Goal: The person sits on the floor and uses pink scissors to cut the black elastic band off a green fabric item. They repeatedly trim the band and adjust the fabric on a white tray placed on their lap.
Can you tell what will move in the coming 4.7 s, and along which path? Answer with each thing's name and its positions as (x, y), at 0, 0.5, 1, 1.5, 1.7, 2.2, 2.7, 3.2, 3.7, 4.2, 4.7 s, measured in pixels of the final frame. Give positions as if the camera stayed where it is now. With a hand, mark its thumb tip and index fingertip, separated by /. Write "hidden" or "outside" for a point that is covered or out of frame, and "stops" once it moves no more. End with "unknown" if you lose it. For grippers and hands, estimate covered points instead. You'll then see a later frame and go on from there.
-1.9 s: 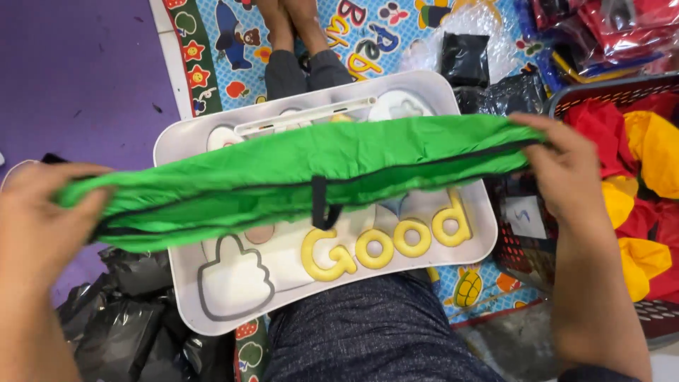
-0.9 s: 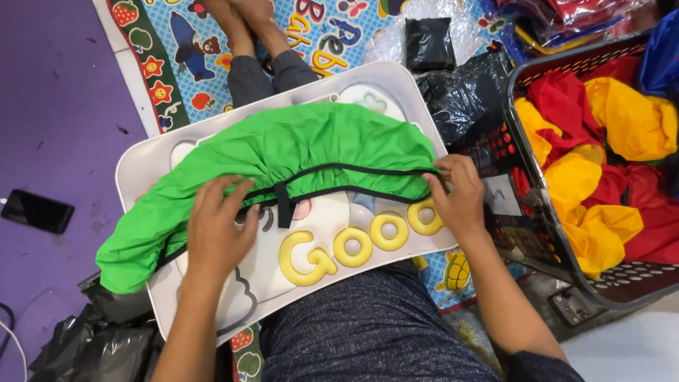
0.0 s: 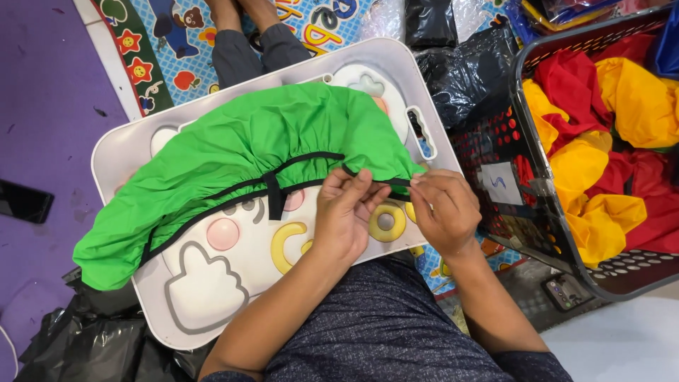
green fabric cover with black elastic trim: (255, 151) (254, 149) (255, 147) (251, 150) (263, 152) (253, 150) (242, 153) (242, 156) (240, 157) (247, 152) (248, 153)
small dark green scouring pad: hidden hidden hidden hidden hidden hidden hidden hidden (448, 204) (436, 168) (438, 168)
left hand: (364, 171)/(358, 177) (342, 182)/(346, 184) (338, 178)/(339, 179) (368, 186)/(350, 171) (348, 181)/(335, 167) (347, 183)/(342, 170) (363, 185)/(353, 172) (366, 188)/(359, 177) (371, 181)/(363, 175) (362, 179)/(353, 173) (356, 178)/(345, 170)
right hand: (406, 180)/(411, 184) (403, 192)/(404, 206) (407, 178)/(405, 178) (399, 184)/(393, 184) (486, 153)/(472, 142) (454, 190)/(453, 186) (438, 197)/(444, 183) (426, 215)/(446, 202) (437, 209)/(433, 199) (416, 166)/(414, 157) (419, 170)/(416, 154)

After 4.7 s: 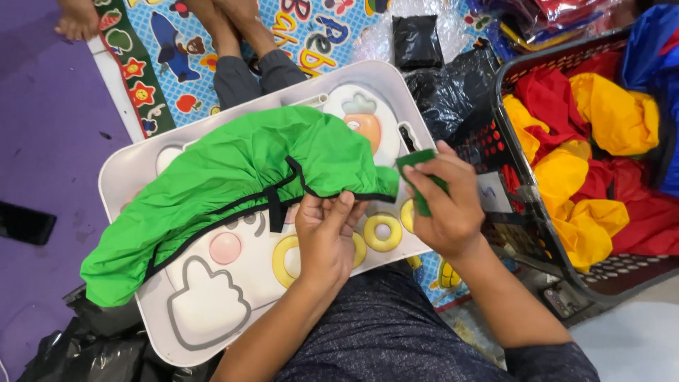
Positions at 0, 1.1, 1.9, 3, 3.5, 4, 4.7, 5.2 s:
green fabric cover with black elastic trim: (244, 170) (238, 169) (230, 181) (234, 187) (245, 214) (245, 223) (247, 222) (219, 224)
small dark green scouring pad: (423, 180) (428, 217) stops
left hand: (347, 192)/(337, 184) (327, 194)/(324, 183) (285, 198)/(285, 191) (274, 211)/(273, 205) (241, 218)/(240, 250) (210, 237)/(225, 238) (243, 248)/(255, 231) (281, 261)/(303, 244)
right hand: (406, 182)/(403, 168) (457, 210)/(465, 189) (412, 181)/(416, 176) (387, 192)/(386, 191) (417, 179)/(414, 185) (424, 167)/(421, 178) (407, 166)/(407, 169) (333, 226)/(326, 215)

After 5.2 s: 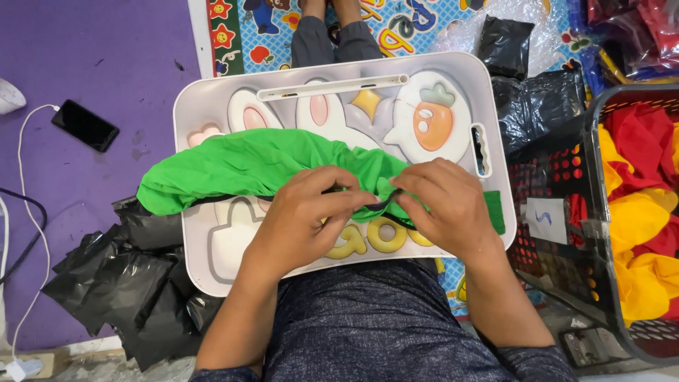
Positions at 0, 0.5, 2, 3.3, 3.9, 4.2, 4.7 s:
green fabric cover with black elastic trim: (297, 164) (321, 167) (316, 182) (311, 188) (343, 188) (344, 192) (337, 194)
left hand: (347, 215)/(374, 203) (307, 183)/(310, 197) (333, 200)/(332, 198) (336, 193)/(352, 187) (372, 199)/(381, 200) (354, 173)/(364, 174) (336, 165)/(344, 164)
right hand: (399, 198)/(398, 184) (481, 171)/(477, 178) (439, 174)/(443, 181) (450, 167)/(438, 172) (494, 146)/(488, 148) (571, 190)/(538, 167) (484, 243)/(474, 240)

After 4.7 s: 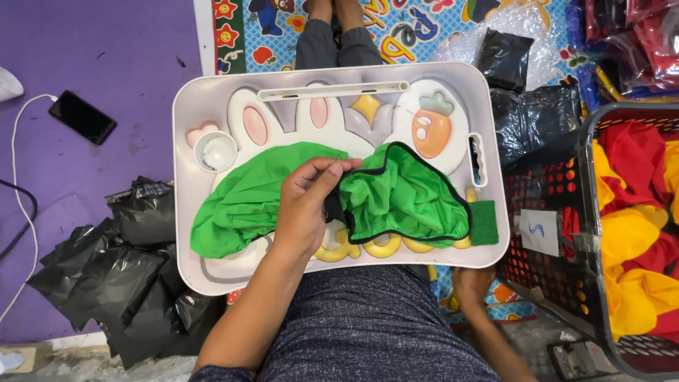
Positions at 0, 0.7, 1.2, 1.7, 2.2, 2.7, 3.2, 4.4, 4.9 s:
green fabric cover with black elastic trim: (339, 194) (321, 203) (316, 203) (319, 198) (321, 192) (325, 191) (325, 192) (331, 181) (331, 179)
pink-handled scissors: hidden hidden (513, 193) (518, 194) (382, 252) (379, 251) (389, 248) (447, 155) (453, 155)
left hand: (340, 166)/(348, 165) (319, 174)/(321, 171) (313, 182)/(314, 177) (312, 183)/(321, 179) (321, 174)/(330, 171) (326, 175)/(335, 171) (324, 173)/(330, 171) (294, 193)/(298, 194) (238, 178)/(188, 152)
right hand: (479, 251)/(469, 247) (495, 246)/(492, 240) (514, 235)/(525, 221) (489, 250)/(488, 235) (430, 302)/(388, 299) (420, 294)/(388, 294) (412, 298)/(396, 293) (372, 188)/(398, 178) (377, 191)/(401, 181)

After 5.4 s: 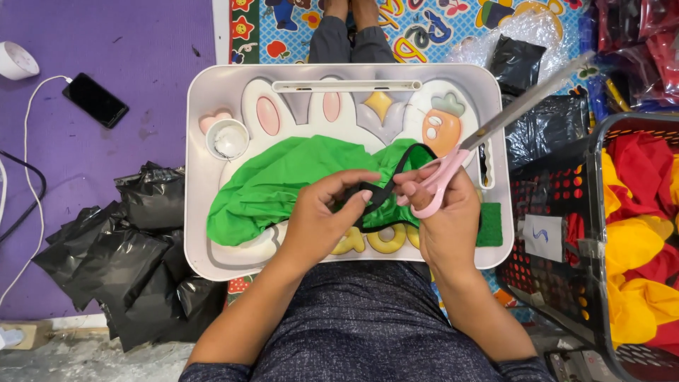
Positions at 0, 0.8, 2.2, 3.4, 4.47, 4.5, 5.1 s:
green fabric cover with black elastic trim: (339, 180) (337, 195) (334, 196) stops
pink-handled scissors: (470, 144) (405, 227) (400, 221) (399, 218) (399, 211) (399, 211) (400, 217)
left hand: (369, 199)/(377, 178) (360, 189)/(356, 174) (355, 185)/(349, 174) (354, 184)/(345, 178) (358, 189)/(349, 182) stops
right hand: (406, 183)/(424, 176) (394, 282)/(415, 255) (394, 269)/(411, 254) (393, 268)/(412, 245) (396, 256)/(413, 239) (396, 255)/(413, 238) (393, 264)/(412, 244)

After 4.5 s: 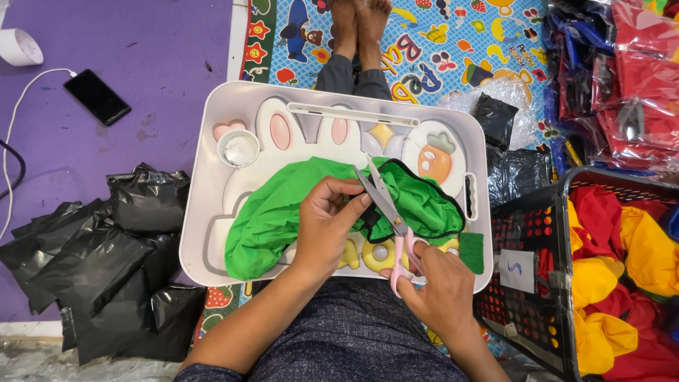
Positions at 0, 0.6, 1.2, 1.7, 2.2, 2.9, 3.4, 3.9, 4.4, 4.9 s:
green fabric cover with black elastic trim: (345, 207) (342, 207) (342, 207) (341, 206) (341, 207) (336, 209) (332, 209) (331, 209) (330, 207) (339, 204)
pink-handled scissors: (399, 226) (398, 232) (399, 228) (419, 230) (414, 231) (421, 227) (444, 225) (398, 234) (397, 231) (492, 209)
left hand: (367, 201)/(360, 195) (367, 202)/(360, 194) (365, 202)/(358, 194) (365, 206)/(363, 179) (361, 202)/(365, 179) (361, 204)/(366, 181) (358, 204)/(363, 181) (362, 211)/(357, 178) (361, 209)/(354, 179) (355, 203)/(354, 167)
right hand: (393, 268)/(411, 251) (389, 276)/(409, 258) (401, 270)/(409, 256) (395, 274)/(420, 251) (414, 263)/(431, 250) (431, 252)/(440, 241) (417, 263)/(446, 243) (388, 279)/(405, 257) (391, 280)/(404, 260) (465, 252)/(477, 234)

